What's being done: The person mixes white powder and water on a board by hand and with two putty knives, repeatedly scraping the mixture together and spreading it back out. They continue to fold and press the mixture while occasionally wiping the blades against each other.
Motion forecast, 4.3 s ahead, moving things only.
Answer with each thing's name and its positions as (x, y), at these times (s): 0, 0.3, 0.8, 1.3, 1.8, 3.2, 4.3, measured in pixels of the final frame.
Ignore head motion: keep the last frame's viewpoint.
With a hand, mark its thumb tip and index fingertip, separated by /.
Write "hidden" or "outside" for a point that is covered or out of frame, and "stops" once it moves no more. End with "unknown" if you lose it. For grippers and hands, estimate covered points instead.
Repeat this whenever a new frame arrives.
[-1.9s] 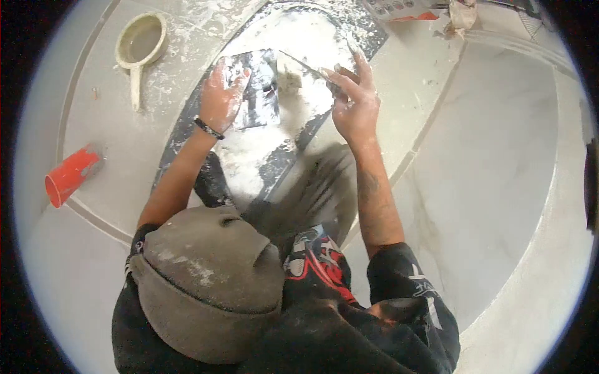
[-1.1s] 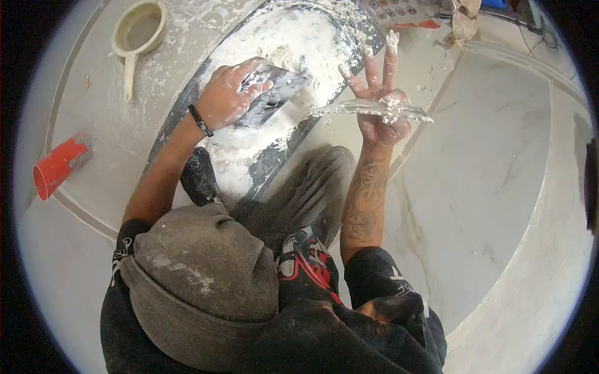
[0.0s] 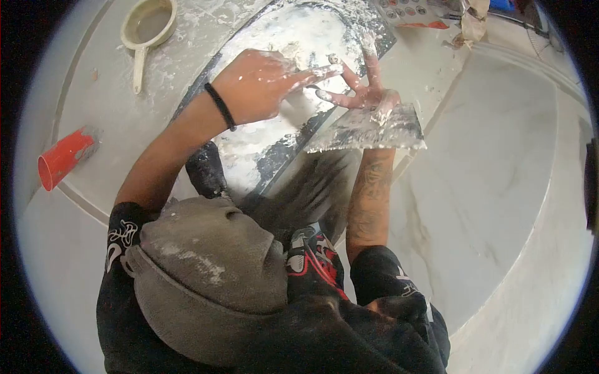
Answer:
flat metal putty knife: (285, 84) (279, 95) (270, 110) (264, 121) (238, 130) (238, 130) (246, 127)
flat metal putty knife: (369, 129) (351, 134) (335, 141) (356, 165) (336, 174) (319, 177) (305, 81)
lump of white plaster paste: (294, 50) (294, 50) (294, 50) (294, 50) (294, 50) (294, 50) (270, 76)
left hand: (274, 95)/(307, 73) (281, 91)/(304, 71) (283, 98)/(321, 69) (262, 123)/(266, 108) (301, 85)/(308, 59) (275, 57)/(277, 52) (228, 133)/(212, 129)
right hand: (395, 121)/(380, 114) (396, 128)/(360, 111) (349, 134)/(339, 124) (383, 158)/(368, 146) (361, 167)/(341, 152) (339, 160)/(327, 153) (332, 99)/(317, 86)

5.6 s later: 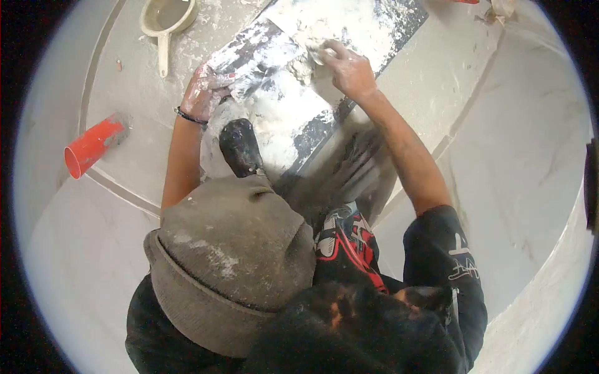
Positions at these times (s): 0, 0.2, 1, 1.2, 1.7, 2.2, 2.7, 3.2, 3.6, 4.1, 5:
flat metal putty knife: (253, 58) (255, 65) (281, 54) (308, 42) (316, 28) (335, 19) (302, 13) (306, 37) (309, 54) (292, 52) (298, 49)
flat metal putty knife: (315, 56) (334, 35) (361, 50) (356, 51) (365, 33) (358, 48) (383, 44) (366, 33) (368, 74) (336, 62) (340, 75)
lump of white plaster paste: (309, 54) (319, 51) (327, 53) hidden hidden hidden (343, 27) (343, 27) hidden hidden hidden
left hand: (219, 75)/(226, 58) (234, 71)/(236, 56) (259, 66)/(281, 62) (295, 52)/(309, 45) (313, 35)/(308, 20) (309, 28)/outside (298, 10)/outside (292, 44)/(299, 31) (289, 57)/(303, 38) (280, 55)/(289, 37) (286, 67)/(298, 54)
right hand: (338, 60)/(328, 57) (357, 46)/(345, 40) (369, 50)/(372, 42) (370, 47)/(374, 36) (371, 45)/(369, 26) (366, 60)/(357, 47) (389, 60)/(388, 49) (371, 41)/(371, 30) (401, 101)/(388, 76) (364, 85)/(348, 65) (364, 102)/(353, 79)

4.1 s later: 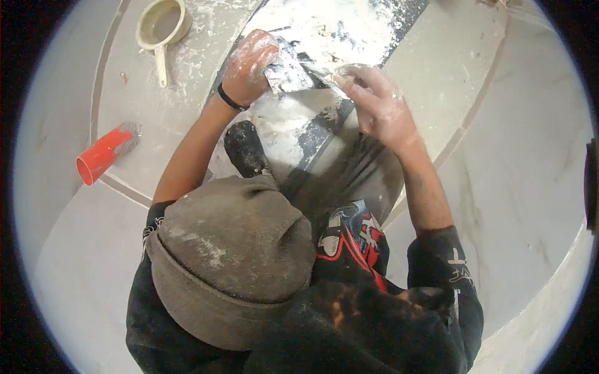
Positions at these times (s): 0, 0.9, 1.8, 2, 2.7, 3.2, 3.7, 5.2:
flat metal putty knife: (285, 65) (292, 62) (279, 92) (271, 72) (268, 118) (270, 122) (269, 122) (298, 38)
flat metal putty knife: (329, 77) (335, 89) (330, 70) (337, 54) (330, 46) (327, 37) (333, 28) (355, 67)
lump of white plaster paste: hidden hidden (308, 53) (316, 56) (310, 56) (302, 54) (309, 54) (341, 41)
left hand: (275, 67)/(280, 51) (282, 79)/(291, 68) (255, 101)/(261, 89) (263, 87)/(258, 77) (263, 122)/(261, 110) (268, 120)/(258, 105) (269, 118)/(262, 104) (295, 25)/(299, 13)
right hand: (360, 99)/(341, 81) (360, 115)/(348, 93) (353, 79)/(339, 71) (359, 67)/(342, 59) (348, 52)/(333, 46) (350, 38)/(335, 35) (350, 32)/(342, 27) (379, 77)/(367, 61)

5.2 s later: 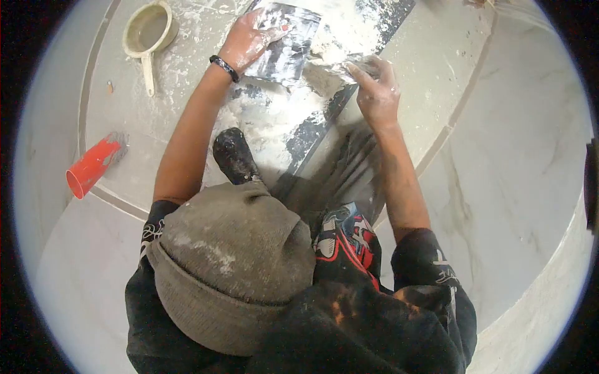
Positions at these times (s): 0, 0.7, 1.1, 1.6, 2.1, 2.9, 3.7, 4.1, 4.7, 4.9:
flat metal putty knife: (284, 43) (269, 34) (228, 85) (228, 112) (236, 115) (277, 25) outside (307, 45) stops
flat metal putty knife: (342, 70) (336, 76) (297, 107) (277, 72) (334, 20) (324, 58) (388, 44) stops
lump of white plaster paste: (328, 45) (309, 63) (296, 58) (285, 50) (302, 24) (326, 28) (346, 27) (325, 24) (330, 23) (331, 28)
left hand: (281, 30)/(285, 17) (270, 20)/(272, 5) (210, 86)/(212, 73) (216, 112)/(211, 112) (223, 117)/(214, 110) (284, 17)/outside (321, 2)/outside (299, 54)/(301, 52) (311, 60)/(311, 55) (305, 54)/(307, 47)
right hand: (366, 79)/(353, 64) (356, 86)/(346, 75) (294, 132)/(283, 121) (289, 82)/(280, 72) (343, 14)/(344, 3) (338, 66)/(326, 56) (400, 55)/(403, 48) (399, 55)/(401, 45) (404, 55)/(405, 44) (408, 55)/(410, 42)

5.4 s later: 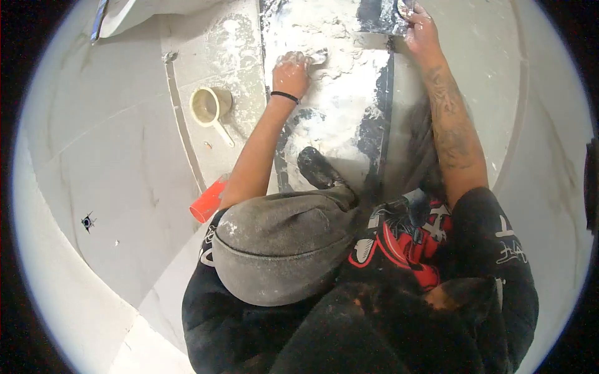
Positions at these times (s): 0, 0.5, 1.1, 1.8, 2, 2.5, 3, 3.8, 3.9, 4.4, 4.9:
flat metal putty knife: (307, 58) (306, 52) (307, 35) (306, 39) (294, 40) (328, 21) (307, 51) (312, 119) (304, 112) (269, 105) (272, 116)
flat metal putty knife: (382, 15) (379, 24) (387, 17) (382, 18) (382, 20) (387, 20) (391, 21) (373, 39) (374, 35) (327, 35) (317, 58)
lump of white plaster paste: (329, 49) (329, 51) (331, 51) (330, 54) (325, 53) (332, 54) (335, 55) (315, 66) (315, 66) (303, 66) (302, 67)
left hand: (304, 66)/(304, 61) (298, 54)/(295, 51) (303, 46)/(305, 38) (298, 45)/(300, 39) (285, 47)/(295, 40) (316, 29)/(325, 22) (292, 61)/(304, 53) (309, 135)/(312, 123) (301, 127)/(303, 117) (270, 122)/(263, 107) (258, 119)/(260, 108)
right hand: (403, 11)/outside (401, 14)/outside (406, 13)/outside (404, 15)/outside (404, 13)/outside (411, 13)/outside (411, 10)/outside (381, 34)/(389, 25) (380, 34)/(388, 26) (333, 31)/(334, 20) (337, 56)/(320, 54)

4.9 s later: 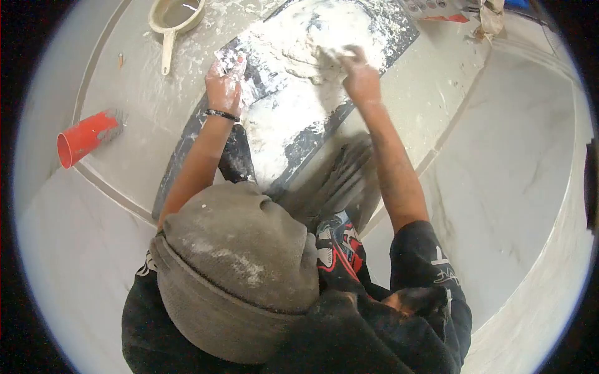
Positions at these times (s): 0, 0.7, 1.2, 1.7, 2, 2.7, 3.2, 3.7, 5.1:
flat metal putty knife: (251, 73) (253, 76) (252, 75) (253, 77) (253, 77) (256, 75) (301, 55) (301, 53) (301, 60)
flat metal putty knife: (332, 58) (325, 70) (335, 63) (330, 55) (327, 55) (338, 49) (340, 59) (331, 68) (321, 63)
lump of white plaster paste: (305, 51) (311, 53) (314, 56) (311, 59) (311, 60) (310, 59) (322, 44) hidden hidden
left hand: (241, 65)/(241, 55) (241, 67)/(242, 54) (240, 66)/(243, 57) (239, 73)/(241, 55) (238, 73)/(238, 56) (250, 70)/(256, 58) (308, 46)/(290, 31) (300, 39)/(282, 28) (302, 40)/(290, 46)
right hand: (349, 70)/(339, 58) (341, 80)/(333, 73) (345, 76)/(337, 69) (343, 64)/(331, 60) (337, 64)/(326, 57) (348, 51)/(343, 42) (348, 60)/(358, 41) (341, 80)/(342, 56) (331, 71)/(332, 50)

